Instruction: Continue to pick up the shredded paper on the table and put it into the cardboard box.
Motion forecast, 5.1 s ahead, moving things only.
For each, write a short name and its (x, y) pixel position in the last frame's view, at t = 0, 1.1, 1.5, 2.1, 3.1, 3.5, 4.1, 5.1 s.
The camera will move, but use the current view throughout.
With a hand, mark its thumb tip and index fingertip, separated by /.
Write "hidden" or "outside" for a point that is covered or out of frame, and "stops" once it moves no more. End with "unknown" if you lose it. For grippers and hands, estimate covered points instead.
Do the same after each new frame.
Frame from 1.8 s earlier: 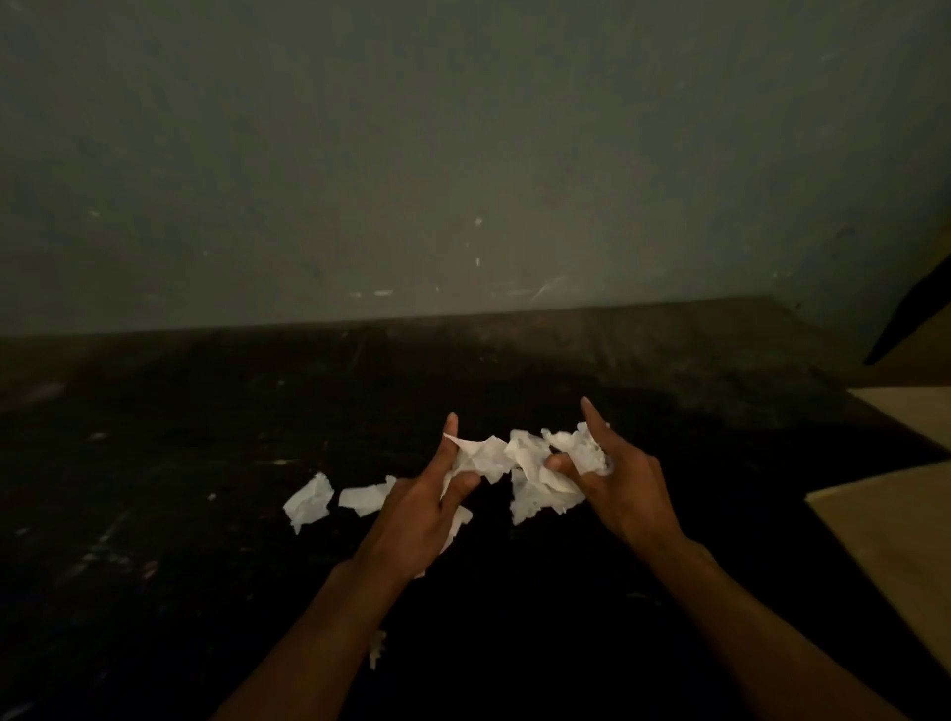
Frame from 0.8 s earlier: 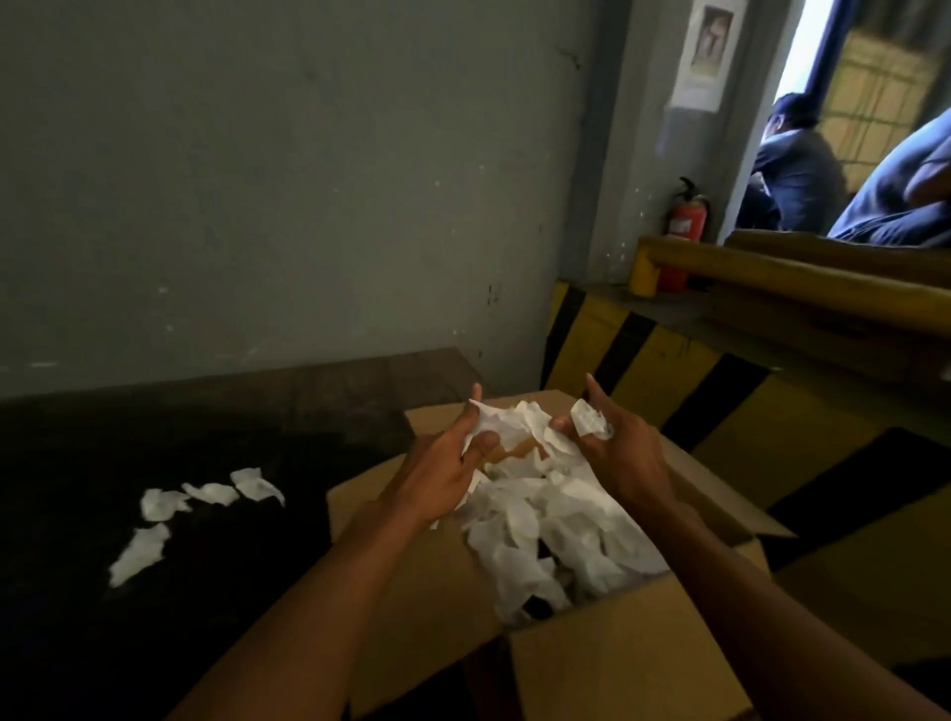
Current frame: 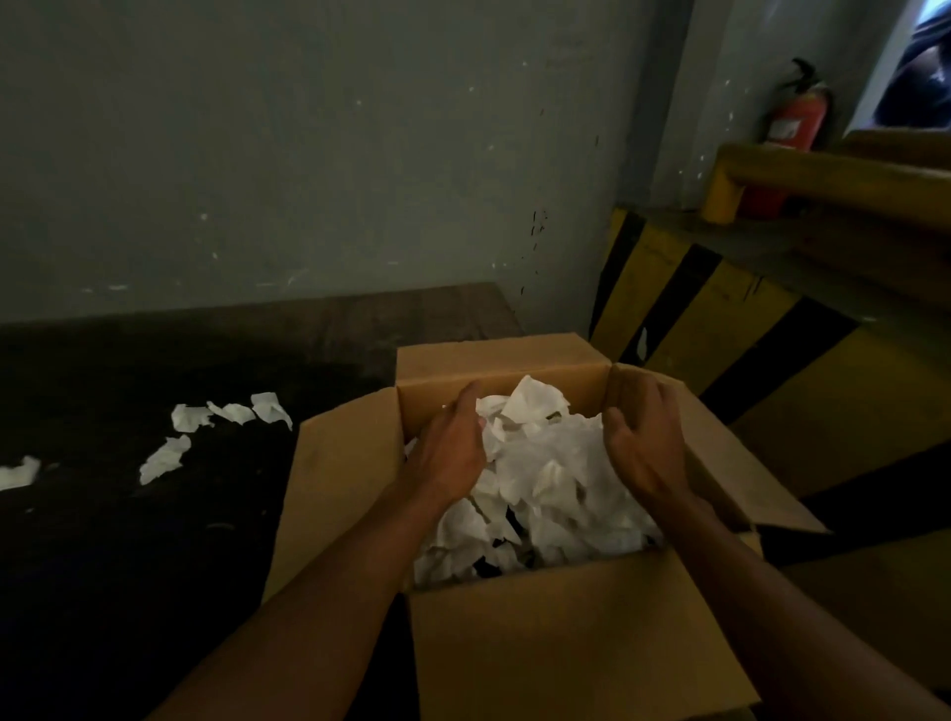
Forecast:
rectangular white paper scrap: (16, 474) (16, 474) (16, 474) (16, 474) (16, 474) outside outside (186, 473)
long white paper scrap: (163, 459) (163, 459) (163, 459) (200, 436) hidden hidden hidden hidden
small crumpled white paper scrap: (190, 418) (190, 418) (190, 418) (205, 418) outside outside outside (19, 456)
narrow white paper scrap: (232, 412) (232, 412) (232, 412) (234, 407) outside outside outside (149, 451)
pointed white paper scrap: (270, 409) (270, 409) (270, 409) (291, 417) (133, 455) (58, 473) hidden hidden
left hand: (482, 416)/(473, 375) (87, 410)/(70, 380) (177, 443)/(155, 391) (208, 430)/(209, 415) outside outside outside (22, 467)/(80, 378)
right hand: (607, 408)/(622, 374) (164, 382)/(192, 358) (200, 399)/(225, 378) (232, 412)/(245, 404) outside outside/(2, 464) outside (107, 430)/(198, 379)

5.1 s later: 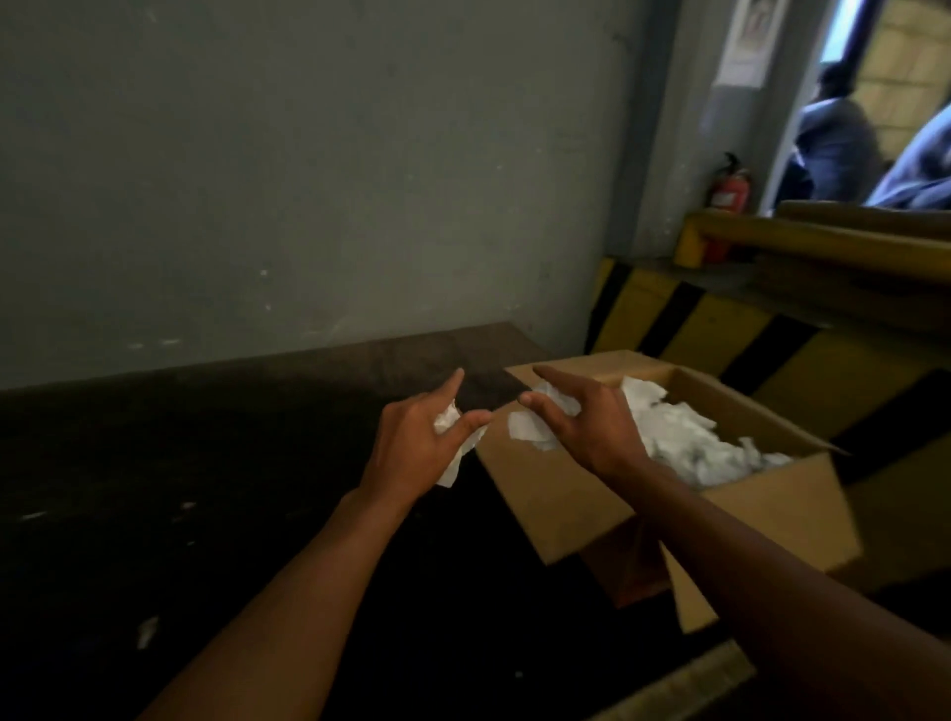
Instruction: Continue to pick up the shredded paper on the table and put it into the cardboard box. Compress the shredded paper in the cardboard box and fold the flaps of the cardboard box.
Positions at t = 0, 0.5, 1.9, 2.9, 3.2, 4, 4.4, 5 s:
bunch of shredded white paper: (672, 428) (672, 428) (641, 439) (634, 454) (638, 449) (697, 435) (666, 443) (683, 433)
wide white paper scrap: (458, 443) (668, 391) hidden hidden hidden hidden hidden hidden
rectangular white paper scrap: (529, 428) (732, 403) hidden hidden hidden hidden hidden hidden
narrow white paper scrap: (559, 400) (767, 378) hidden hidden hidden hidden hidden hidden
left hand: (489, 415)/(460, 370) (699, 380)/(652, 348) (661, 498)/(601, 438) (626, 444)/(586, 418) (628, 442)/(587, 419) (703, 490)/(639, 410) (682, 508)/(632, 435) (682, 498)/(631, 414)
right hand: (523, 392)/(534, 365) (737, 373)/(727, 355) (658, 473)/(642, 442) (625, 451)/(623, 448) (629, 442)/(617, 417) (745, 472)/(674, 415) (715, 497)/(659, 434) (743, 472)/(659, 417)

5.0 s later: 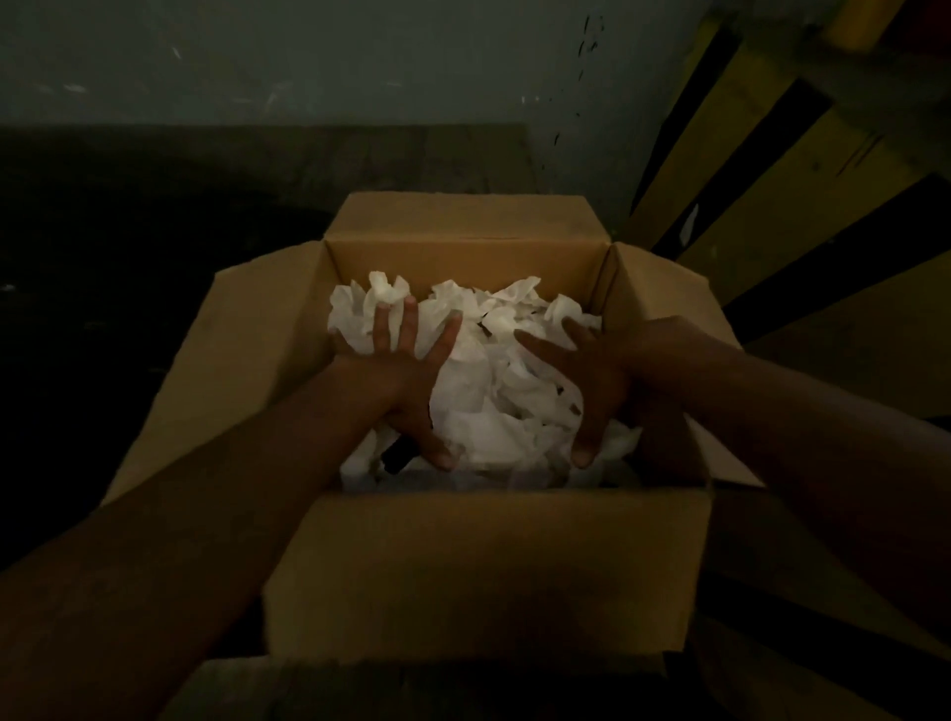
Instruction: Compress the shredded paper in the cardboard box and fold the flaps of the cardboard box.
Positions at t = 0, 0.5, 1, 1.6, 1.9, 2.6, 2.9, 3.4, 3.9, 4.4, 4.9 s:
bunch of shredded white paper: (487, 372) (468, 373) (465, 364) (469, 366) (464, 382) stops
cardboard box: (478, 439) (478, 439) (478, 439) (478, 439) (478, 439) (466, 433) (471, 432) (459, 433) (445, 435) (477, 435) (491, 429)
left hand: (448, 465)/(454, 312) (413, 478)/(420, 330) (458, 431)/(430, 354) (454, 366)/(439, 312) (467, 326)/(443, 268) (601, 511)/(577, 425) (544, 545)/(536, 449) (488, 539)/(529, 462) (251, 490)/(156, 501) (360, 500)/(377, 458) (383, 355)/(397, 336)
right hand: (571, 462)/(519, 327) (586, 474)/(527, 353) (472, 457)/(497, 365) (477, 402)/(496, 308) (505, 327)/(543, 253) (740, 441)/(762, 491) (742, 456)/(723, 477) (610, 498)/(605, 433) (496, 490)/(513, 423) (487, 484)/(505, 428) (513, 390)/(527, 351)

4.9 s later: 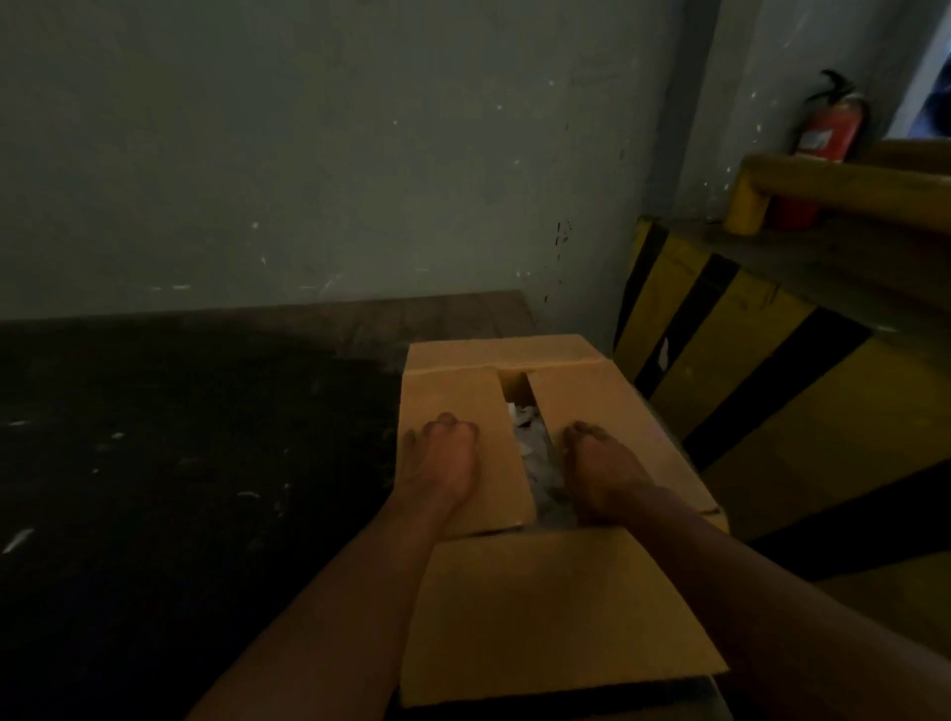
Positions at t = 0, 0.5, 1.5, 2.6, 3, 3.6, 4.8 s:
cardboard box: (542, 513) (532, 477) (537, 460) (547, 528) (544, 528) (546, 530) (539, 499)
left hand: (470, 443)/(474, 432) (462, 386)/(419, 347) (389, 325)/(407, 332) (503, 466)/(477, 424) (505, 476)/(478, 430) (450, 540)/(378, 495) (480, 448)/(445, 395)
right hand: (563, 465)/(567, 438) (576, 365)/(590, 352) (650, 307)/(630, 324) (562, 462)/(581, 423) (565, 470)/(584, 434) (644, 521)/(675, 474) (599, 427)/(628, 379)

